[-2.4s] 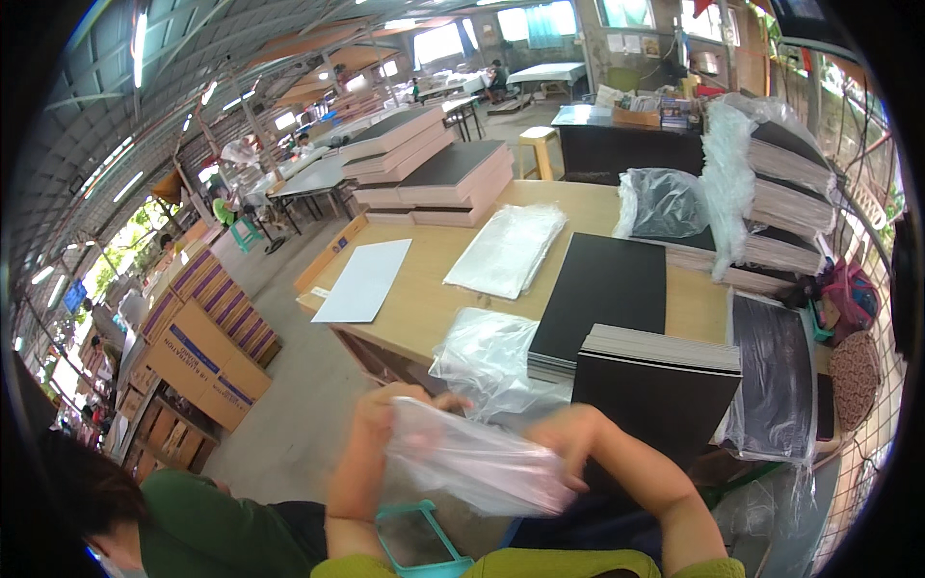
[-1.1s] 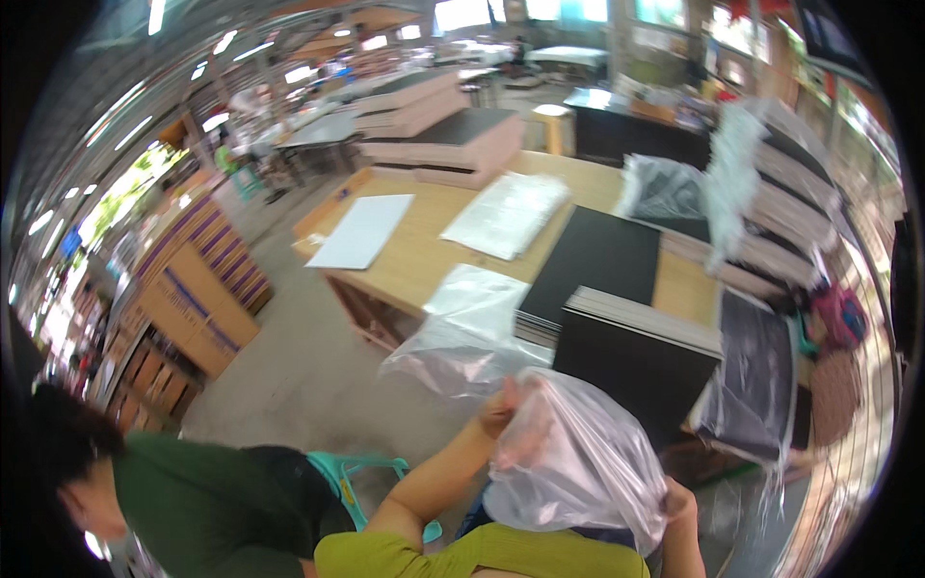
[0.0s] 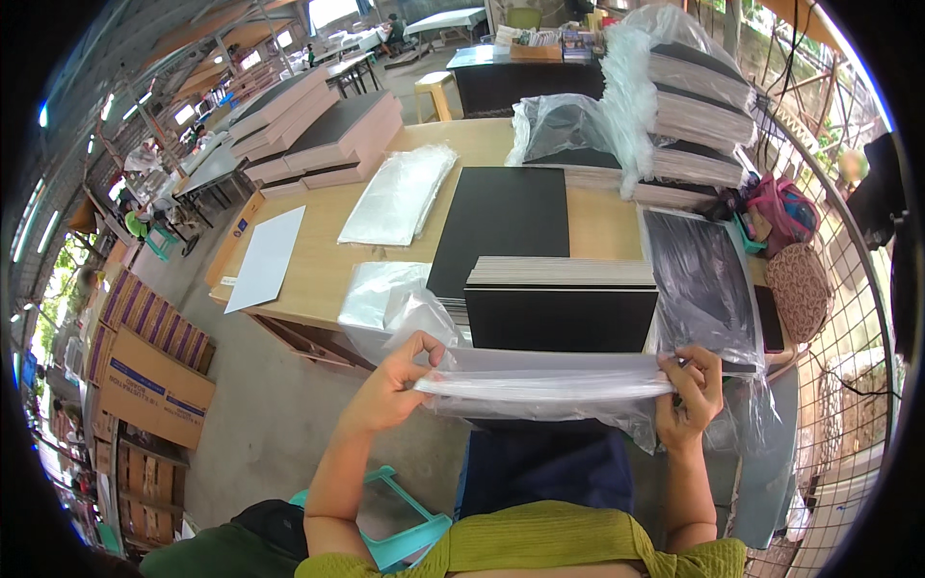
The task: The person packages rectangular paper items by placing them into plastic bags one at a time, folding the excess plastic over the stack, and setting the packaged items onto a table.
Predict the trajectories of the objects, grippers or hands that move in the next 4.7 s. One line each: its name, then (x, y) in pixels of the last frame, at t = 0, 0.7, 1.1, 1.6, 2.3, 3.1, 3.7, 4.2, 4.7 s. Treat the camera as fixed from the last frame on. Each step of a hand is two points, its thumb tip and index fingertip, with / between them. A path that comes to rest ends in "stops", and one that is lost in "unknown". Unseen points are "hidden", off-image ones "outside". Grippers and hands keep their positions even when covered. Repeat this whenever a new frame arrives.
clear plastic bag: (542, 387) (550, 414) (541, 455) (537, 504) (540, 503) (538, 499) (549, 504) stops
clear plastic bag: (412, 321) (412, 321) (412, 321) (412, 321) (412, 321) (412, 321) (412, 321) (406, 347) (408, 352)
black and white board: (549, 397) (550, 426) (543, 456) (536, 505) (539, 504) (539, 500) (548, 500) stops
left hand: (441, 388)/(456, 382) (447, 401)/(455, 401) (450, 433)/(453, 439) (479, 428)/(476, 434) (471, 411)/(464, 413) (464, 348)/(410, 331) (390, 440)/(384, 434) (381, 300)/(376, 296) (371, 280)/(364, 279)
right hand: (671, 382)/(668, 359) (655, 415)/(647, 420) (625, 446)/(620, 448) (610, 440)/(611, 438) (622, 430)/(628, 428) (605, 434)/(632, 410) (672, 446)/(670, 424) (419, 371)/(412, 348) (388, 281)/(386, 272)

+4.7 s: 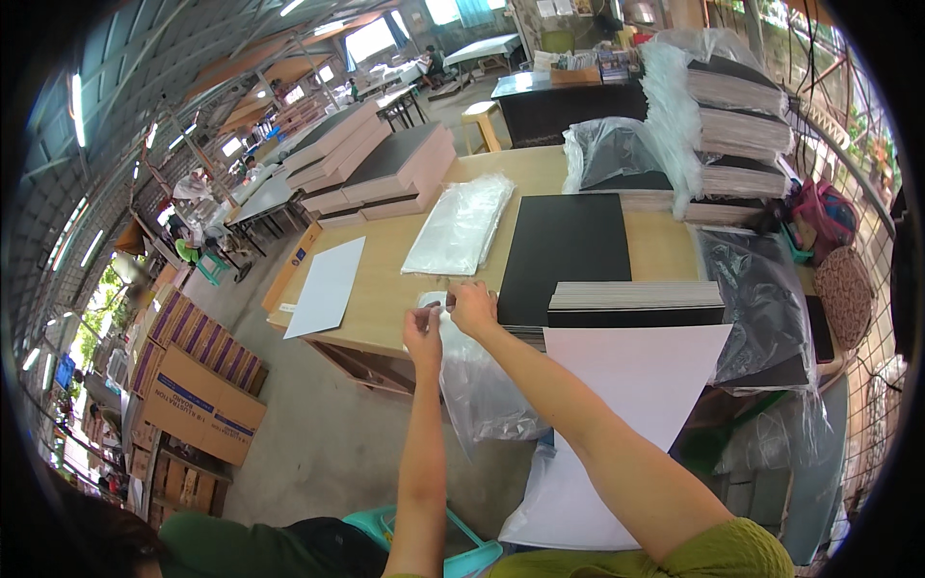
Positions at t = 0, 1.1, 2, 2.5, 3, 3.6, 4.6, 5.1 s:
clear plastic bag: (480, 379) (490, 385) (610, 454) (663, 403) (674, 388) (615, 499) (607, 522) (614, 523)
black and white board: (636, 379) (636, 379) (636, 379) (636, 379) (628, 422) (605, 502) (602, 524) (610, 525)
left hand: (439, 309)/(431, 308) (457, 356)/(465, 360) (473, 422)/(518, 411) (541, 383)/(545, 357) (533, 388)/(543, 389) (532, 445)/(527, 456) (548, 437)/(540, 440) (554, 454)/(544, 441)
right hand: (456, 310)/(453, 301) (457, 329)/(460, 321) (698, 424)/(686, 440) (729, 393)/(729, 400) (725, 369)/(724, 378) (679, 473)/(675, 463) (677, 453)/(676, 453) (679, 458)/(684, 451)

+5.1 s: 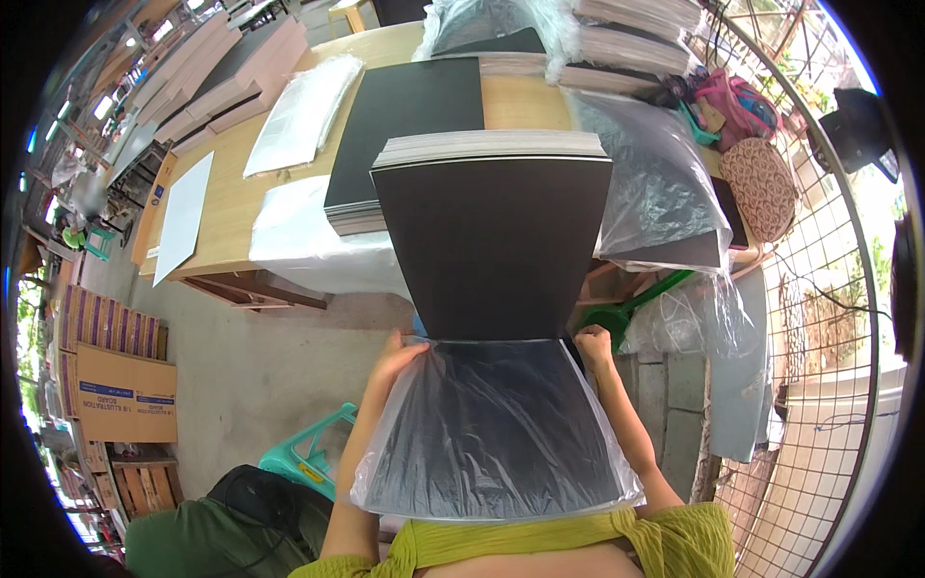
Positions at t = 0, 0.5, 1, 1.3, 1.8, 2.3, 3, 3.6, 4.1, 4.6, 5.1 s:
clear plastic bag: (494, 431) (466, 398) stops
clear plastic bag: hidden (319, 237) (319, 237) (314, 233) (305, 222) (313, 225) (313, 249) (307, 247) (312, 250) (315, 273) (372, 298)
black and white board: (494, 431) (469, 397) stops
left hand: (430, 346)/(418, 333) (307, 278)/(301, 276) (280, 206)/(274, 202) (266, 196)/(260, 199) (255, 171)/(268, 196) (302, 199)/(282, 179) (291, 170)/(276, 173) (278, 169)/(259, 158) (280, 164)/(269, 156) (292, 214)/(311, 214) (239, 364)/(285, 363)
right hand: (573, 340)/(578, 333) (611, 335)/(611, 327) (617, 365)/(619, 345) (545, 329)/(544, 285) (290, 172)/(286, 157) (286, 162)/(285, 155) (282, 123)/(280, 116) (290, 155)/(289, 149) (293, 149)/(291, 147) (279, 187)/(288, 187) (376, 102)/(368, 155)

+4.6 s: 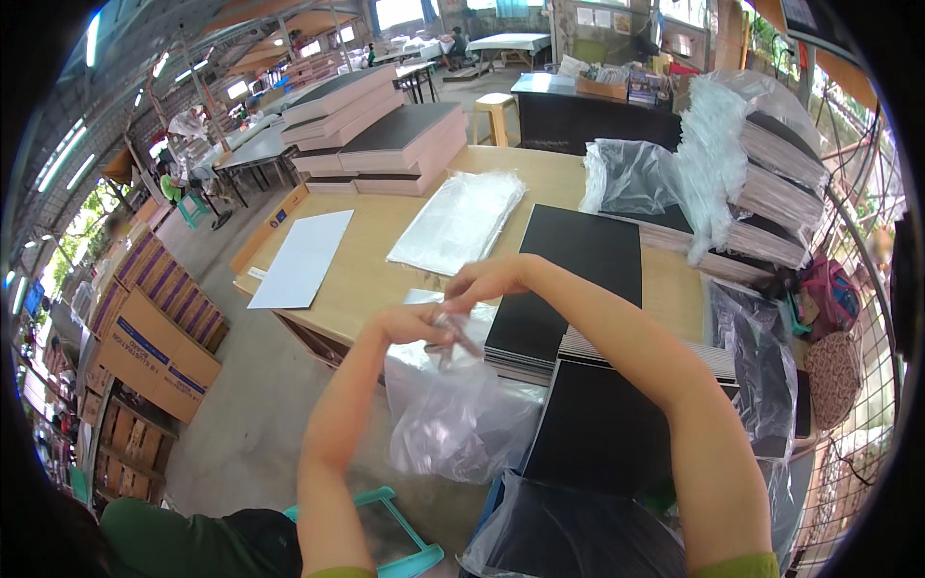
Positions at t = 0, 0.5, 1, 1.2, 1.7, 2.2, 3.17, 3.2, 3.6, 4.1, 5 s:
clear plastic bag: (455, 405) (556, 503) outside (617, 543) (651, 480) (631, 539) (562, 566) (562, 563) (568, 565) outside outside
black and white board: (604, 426) (604, 426) (604, 426) (604, 426) (620, 504) (617, 554) (568, 561) (567, 559) (567, 564) outside outside
left hand: (453, 344)/(466, 346) (400, 498)/(441, 504) (379, 531)/outside (517, 512)/(522, 499) (545, 433)/(567, 409) (540, 494)/(568, 470) (512, 483)/(510, 485) (513, 481)/(511, 484) (519, 479)/(515, 475) (522, 486)/(518, 484) (526, 501)/(508, 480)
right hand: (449, 314)/(452, 313) (684, 382)/(658, 415) (723, 519)/(710, 522) (727, 511)/(726, 513) (743, 425)/(746, 396) (745, 494)/(743, 488) (645, 513)/(642, 508) (644, 510)/(640, 506) (649, 496)/(649, 500) (645, 503)/(645, 503) (642, 504)/(643, 503)

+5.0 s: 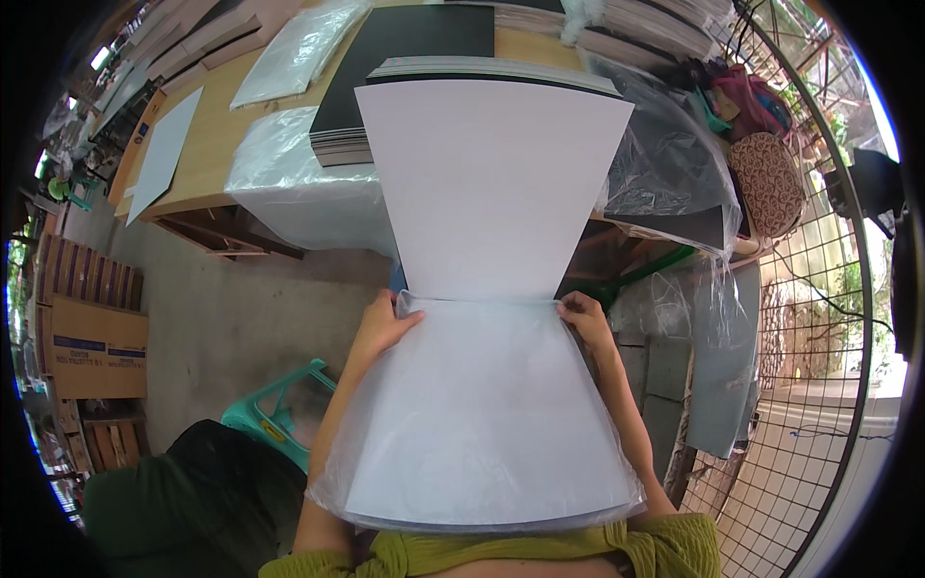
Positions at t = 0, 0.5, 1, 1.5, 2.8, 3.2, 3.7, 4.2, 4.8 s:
clear plastic bag: (480, 415) (493, 427) (457, 425) (460, 425) (491, 422) (386, 413) stops
clear plastic bag: hidden hidden hidden hidden (313, 174) (313, 174) (313, 174) (301, 173) (294, 159)
black and white board: (484, 415) (491, 414) (469, 412) (474, 413) (490, 416) (448, 391) stops
left hand: (419, 317)/(395, 298) (417, 321)/(399, 295) (387, 290)/(380, 293) (408, 301)/(398, 303) (417, 293)/(395, 279) (355, 254)/(335, 241) (246, 143)/(233, 135) (255, 139)/(248, 136) (263, 109)/(256, 106)
right hand: (558, 307)/(560, 307) (554, 297)/(550, 289) (547, 306)/(552, 305) (557, 309)/(562, 308) (567, 313)/(570, 311) (570, 299)/(576, 290) (599, 312)/(604, 281) (354, 107)/(360, 72) (269, 110)/(269, 102)

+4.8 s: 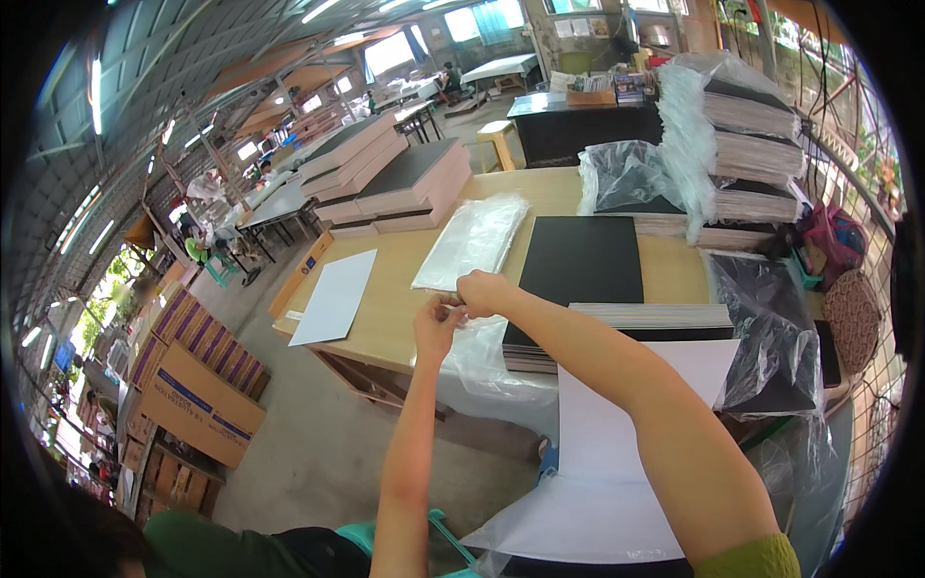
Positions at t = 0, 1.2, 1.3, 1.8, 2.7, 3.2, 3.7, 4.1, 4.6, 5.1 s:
clear plastic bag: (484, 354) (639, 431) (634, 466) (655, 424) (641, 466) (601, 557) (601, 558) (608, 569) (608, 560) (590, 545)
black and white board: (607, 419) (607, 419) (607, 419) (607, 419) (622, 473) (594, 558) (596, 559) (605, 569) (608, 560) (594, 545)
left hand: (465, 310)/(457, 305) (518, 477)/(522, 482) (505, 475)/(511, 506) (546, 410)/(547, 387) (521, 440)/(527, 446) (546, 472)/(545, 478) (548, 465)/(539, 467) (557, 489)/(551, 481) (552, 481)/(557, 481) (460, 393)/(452, 385)
right hand: (470, 312)/(469, 304) (722, 416)/(699, 425) (730, 388)/(710, 412) (736, 415)/(738, 422) (711, 460)/(707, 462) (679, 491)/(680, 491) (688, 475)/(690, 475) (670, 491)/(675, 486) (691, 482)/(688, 482) (747, 461)/(741, 465)

